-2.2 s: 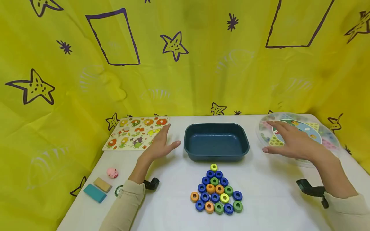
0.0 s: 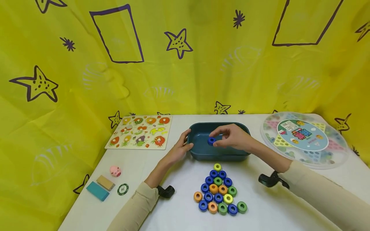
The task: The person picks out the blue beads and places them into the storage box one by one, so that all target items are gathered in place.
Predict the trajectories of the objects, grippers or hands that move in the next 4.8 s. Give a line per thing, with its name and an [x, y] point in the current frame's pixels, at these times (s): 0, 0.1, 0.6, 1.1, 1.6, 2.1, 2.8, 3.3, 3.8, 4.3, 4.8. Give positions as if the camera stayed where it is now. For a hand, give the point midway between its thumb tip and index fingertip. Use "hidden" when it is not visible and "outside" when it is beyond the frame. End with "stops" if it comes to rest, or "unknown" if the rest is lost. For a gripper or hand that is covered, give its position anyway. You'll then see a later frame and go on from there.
blue ring bead: [211, 141] [206, 140] [198, 149] stops
blue ring bead: [232, 209] [232, 209] [232, 209] [232, 209] [232, 209] [232, 209] [232, 207] [220, 149] [207, 148] [207, 150] [207, 151]
right hand: [216, 142] [210, 142] [202, 148] [203, 148] [227, 175] [236, 211] [233, 207] [222, 150] [210, 148] [210, 151] [221, 150]

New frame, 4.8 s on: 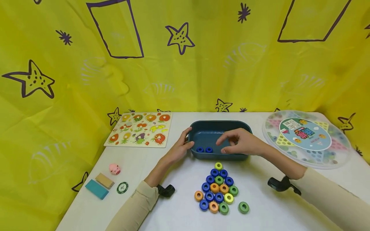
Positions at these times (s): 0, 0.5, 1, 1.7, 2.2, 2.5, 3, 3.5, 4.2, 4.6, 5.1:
blue ring bead: [229, 182] [229, 182] [229, 182] [231, 169] [220, 145] [218, 149] stops
right hand: [223, 149] [236, 180] [234, 182] [236, 169] [224, 145] [221, 149] [220, 150] [230, 155] [227, 176] [227, 176] [231, 172]

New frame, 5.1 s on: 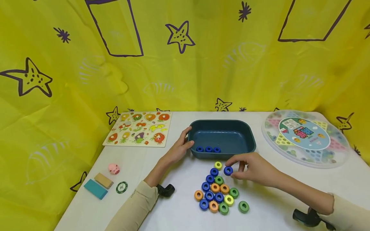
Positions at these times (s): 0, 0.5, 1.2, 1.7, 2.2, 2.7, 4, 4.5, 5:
blue ring bead: [228, 171] [228, 146] [225, 148] stops
blue ring bead: [214, 172] [214, 172] [214, 172] [214, 172] [214, 172] [214, 172] [218, 169] [223, 141] [220, 143]
right hand: [231, 172] [232, 148] [228, 150] [228, 150] [227, 154] [220, 172] [220, 169] [227, 143] [223, 143]

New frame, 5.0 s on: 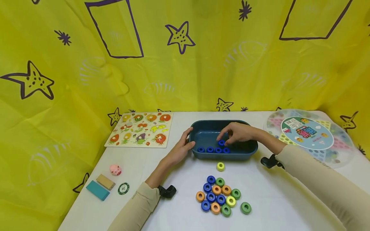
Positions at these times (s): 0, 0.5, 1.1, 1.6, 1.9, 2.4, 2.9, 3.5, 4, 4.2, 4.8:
blue ring bead: [211, 180] [211, 180] [211, 180] [211, 180] [211, 179] [211, 177] [217, 147] [213, 141] [212, 143] stops
right hand: [224, 143] [225, 145] [218, 161] [213, 180] [212, 180] [212, 179] [219, 147] [216, 141] [215, 143] [215, 142] [213, 174]

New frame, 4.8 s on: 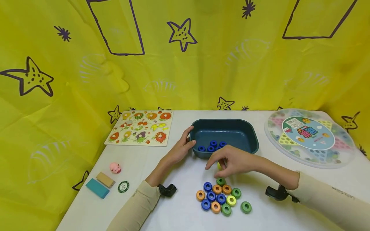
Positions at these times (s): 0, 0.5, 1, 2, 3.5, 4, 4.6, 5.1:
blue ring bead: [208, 186] [207, 186] [208, 184] [218, 134] [218, 139] stops
right hand: [214, 173] [210, 188] [209, 186] [220, 135] [225, 191] [224, 200] stops

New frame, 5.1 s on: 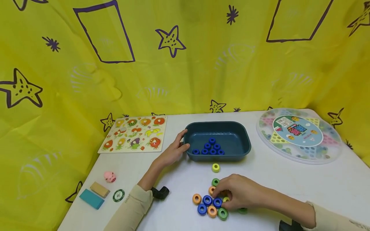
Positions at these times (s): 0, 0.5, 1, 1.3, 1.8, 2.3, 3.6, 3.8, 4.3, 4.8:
blue ring bead: [217, 202] [217, 202] [220, 168] [220, 140] [219, 139] [219, 141] [219, 142] [219, 142] [219, 142] hidden
blue ring bead: [207, 200] [207, 200] [207, 200] [207, 200] [207, 200] [207, 200] [207, 200] [206, 199] [206, 197] [201, 146]
right hand: [220, 204] [218, 205] [223, 170] [223, 142] [222, 139] [222, 142] [209, 197] [208, 199] [207, 199] [203, 148]

